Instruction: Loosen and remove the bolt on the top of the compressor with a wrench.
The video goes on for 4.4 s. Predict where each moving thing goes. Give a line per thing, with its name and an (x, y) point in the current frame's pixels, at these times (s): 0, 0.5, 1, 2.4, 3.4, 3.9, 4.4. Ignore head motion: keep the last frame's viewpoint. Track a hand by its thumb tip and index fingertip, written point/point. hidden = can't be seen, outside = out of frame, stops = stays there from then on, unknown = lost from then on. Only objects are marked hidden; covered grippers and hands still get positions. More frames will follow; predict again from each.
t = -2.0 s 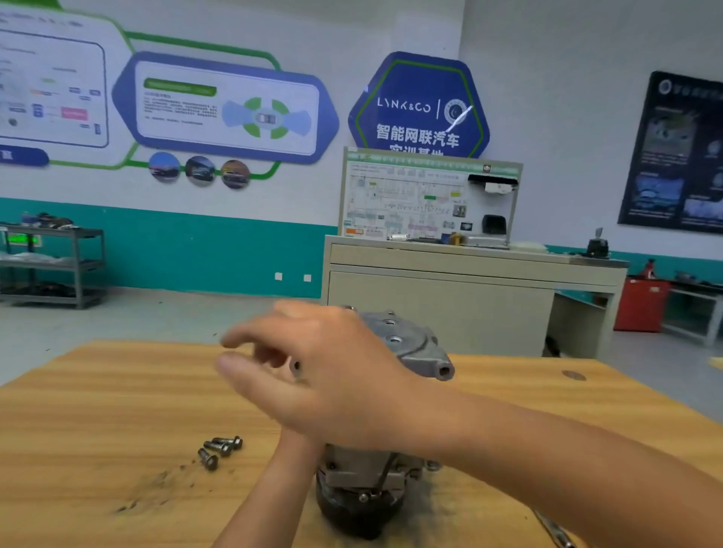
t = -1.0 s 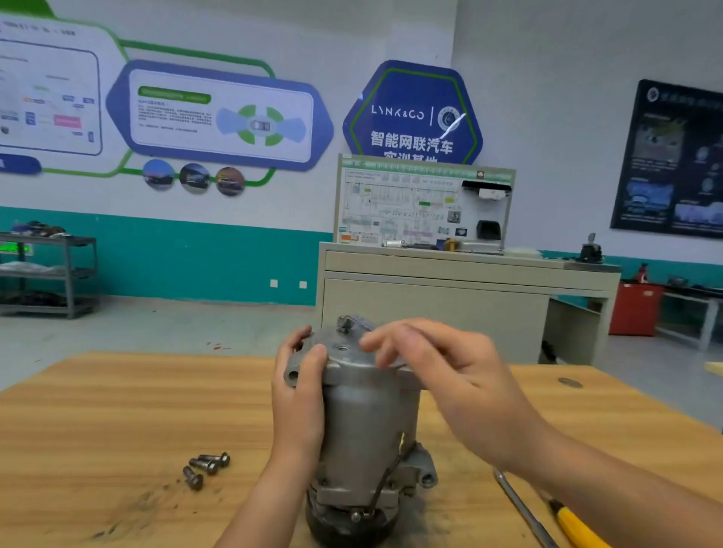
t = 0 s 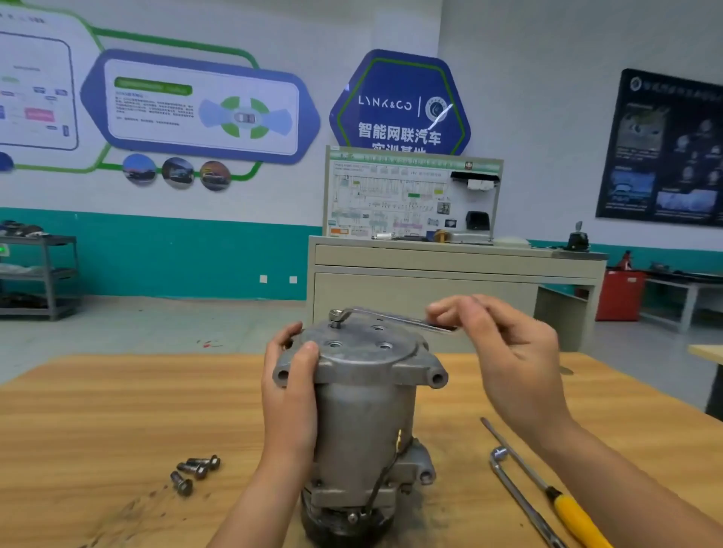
gray metal compressor with black pulley: (358, 427) (357, 417) (359, 423) (361, 417) (345, 453) (357, 434) (359, 441)
silver offset ring wrench: (398, 320) (391, 319) (384, 319) (411, 309) (379, 293) (368, 288) (280, 300)
right hand: (447, 295)/(436, 320) (248, 275)/(273, 270) (426, 298)/(397, 293) (479, 292)/(450, 269) (302, 332)/(284, 361) (388, 265)/(387, 279) (126, 330)/(169, 286)

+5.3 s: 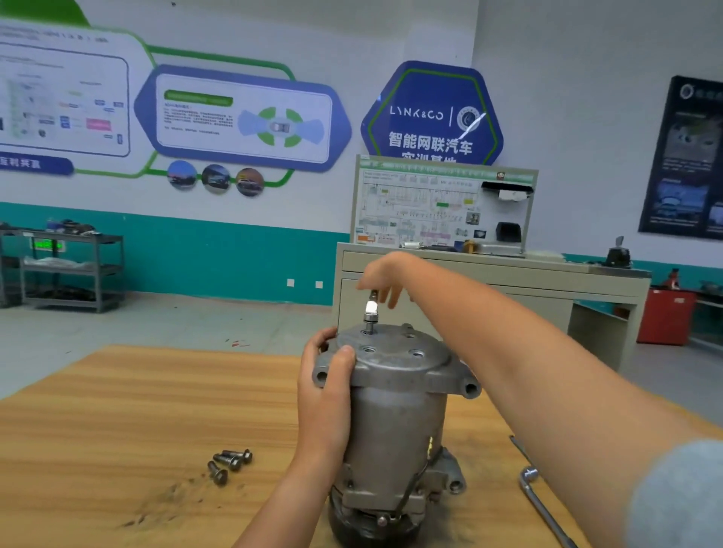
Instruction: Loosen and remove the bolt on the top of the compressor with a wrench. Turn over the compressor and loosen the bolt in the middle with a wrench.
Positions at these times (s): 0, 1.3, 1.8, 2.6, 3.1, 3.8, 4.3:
gray metal compressor with black pulley: (390, 435) (392, 437) (384, 437) (388, 440) (401, 444) (404, 447) (394, 443)
silver offset ring wrench: (373, 303) (437, 287) (461, 339) (463, 349) (554, 453) (565, 498) (522, 516)
short steel bolt: (369, 328) (375, 326) (295, 394) (188, 486) (202, 486) stops
left hand: (351, 337)/(344, 325) (352, 342)/(339, 312) (379, 313)/(381, 310) (193, 493)/(199, 475) (337, 389)/(345, 353) (358, 399)/(360, 364) (353, 402)/(346, 356)
right hand: (361, 283)/(370, 284) (465, 298)/(476, 297) (445, 339)/(451, 362) (448, 345)/(460, 378) (546, 451)/(531, 467) (563, 496)/(570, 518) (527, 515)/(532, 521)

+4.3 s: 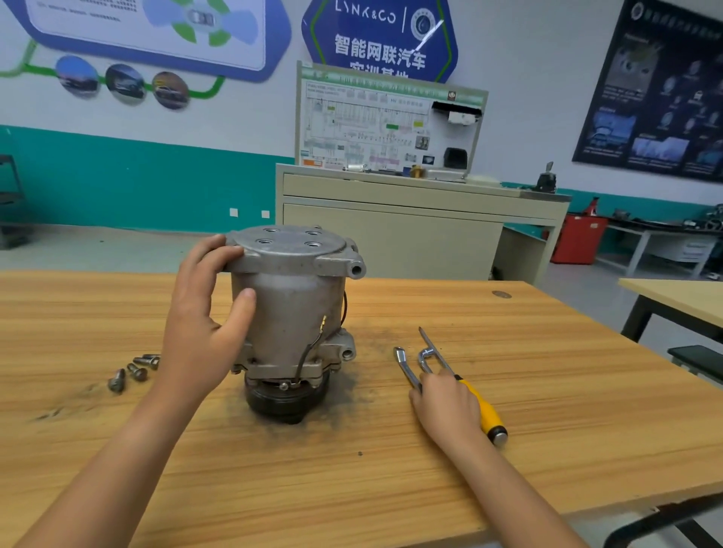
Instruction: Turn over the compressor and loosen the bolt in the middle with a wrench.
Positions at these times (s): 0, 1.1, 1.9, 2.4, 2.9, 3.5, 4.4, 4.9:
gray metal compressor with black pulley: (290, 322) (283, 316) (281, 302) (281, 300) (279, 297) (286, 294) (289, 307) (289, 307)
left hand: (247, 288)/(242, 248) (215, 229)/(230, 221) (227, 218)/(231, 218) (230, 220)/(238, 219) (233, 225)/(240, 226) (247, 224)/(255, 228) (222, 245)/(224, 251) (240, 271)/(253, 281)
right hand: (417, 379)/(422, 384) (320, 239)/(323, 229) (313, 216)/(313, 219) (310, 222)/(310, 212) (304, 235)/(309, 215) (314, 232)/(321, 216) (347, 261)/(340, 265) (325, 273)/(317, 273)

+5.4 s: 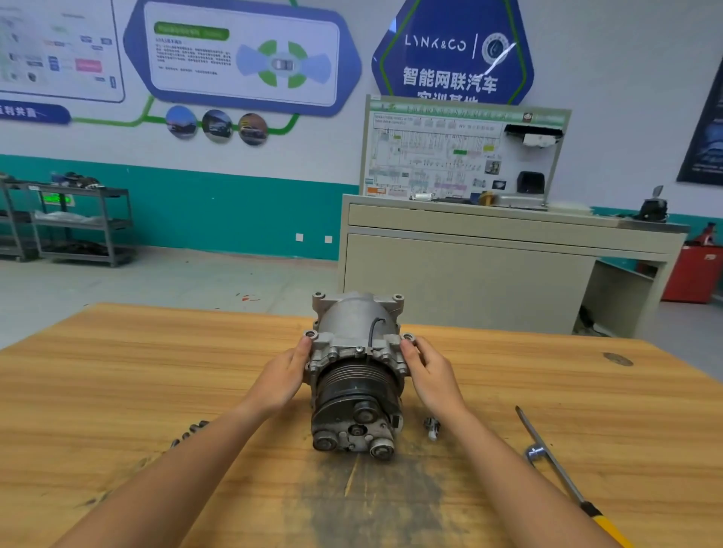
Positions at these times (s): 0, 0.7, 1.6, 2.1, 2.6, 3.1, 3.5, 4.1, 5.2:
gray metal compressor with black pulley: (357, 369) (356, 370) (335, 400) (320, 441) (333, 396) (328, 410) (326, 410) (340, 409) (348, 379)
left hand: (307, 333)/(328, 359) (307, 335)/(317, 363) (277, 343)/(293, 366) unknown
right hand: (399, 339)/(391, 349) (389, 334)/(413, 359) (385, 333)/(422, 369) (402, 365)/(436, 426) (389, 338)/(394, 381) (413, 364)/(405, 397) (285, 504)/(412, 396) (366, 498)/(390, 463) (473, 449)/(472, 452)

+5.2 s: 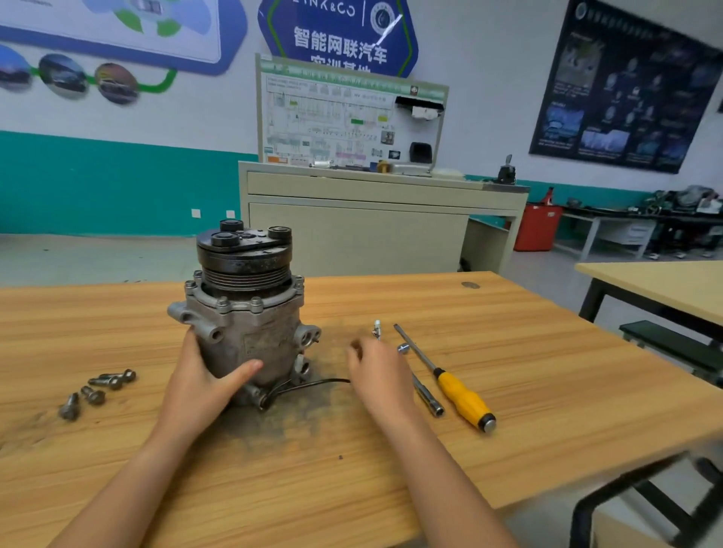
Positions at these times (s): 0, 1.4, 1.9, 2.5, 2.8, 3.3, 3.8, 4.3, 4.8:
silver offset ring wrench: hidden (335, 333) (348, 322) (357, 311) (346, 296) (344, 282) (349, 234) (380, 291) (361, 298)
left hand: (262, 361)/(219, 316) (258, 341)/(198, 296) (205, 315)/(198, 294) (208, 324)/(195, 296) (210, 325)/(195, 296) (214, 327)/(199, 299) (218, 327)/(197, 297) (224, 333)/(191, 294) (220, 335)/(197, 298)
right hand: (349, 342)/(351, 348) (328, 338)/(317, 327) (341, 326)/(327, 289) (333, 302)/(304, 275) (334, 286)/(301, 269) (354, 272)/(351, 272) (350, 244)/(340, 217) (356, 279)/(323, 251) (350, 301)/(326, 278)

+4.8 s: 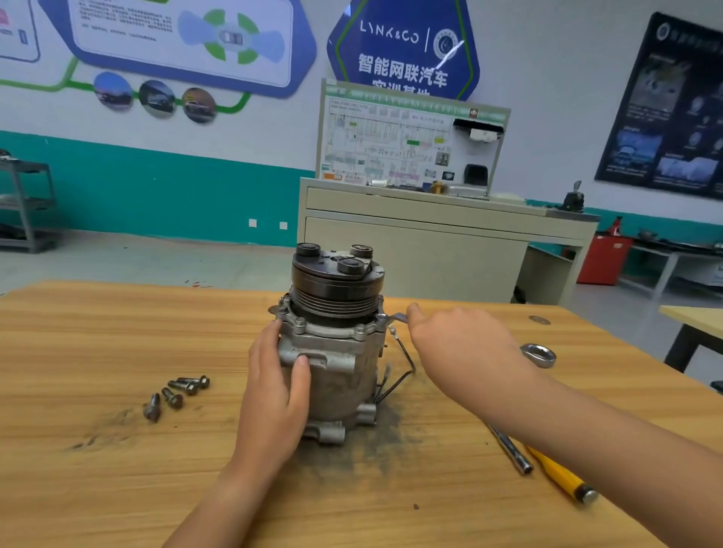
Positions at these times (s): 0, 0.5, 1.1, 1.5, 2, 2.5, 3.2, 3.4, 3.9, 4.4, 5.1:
silver offset ring wrench: (452, 332) (457, 330) (420, 306) (437, 268) (445, 327) (456, 342) (452, 345) (455, 341) (457, 332) stops
left hand: (300, 354)/(280, 314) (305, 354)/(291, 309) (300, 355)/(270, 308) (301, 354)/(275, 309) (302, 357)/(292, 330) (302, 363)/(292, 335) stops
right hand: (439, 334)/(411, 306) (410, 332)/(407, 308) (437, 298)/(412, 289) (434, 279)/(436, 278) (439, 326)/(436, 326) (450, 338)/(422, 318) (442, 331)/(419, 300) (445, 333)/(420, 298) (446, 328)/(419, 294) (438, 326)/(425, 321) (452, 328)/(425, 302)

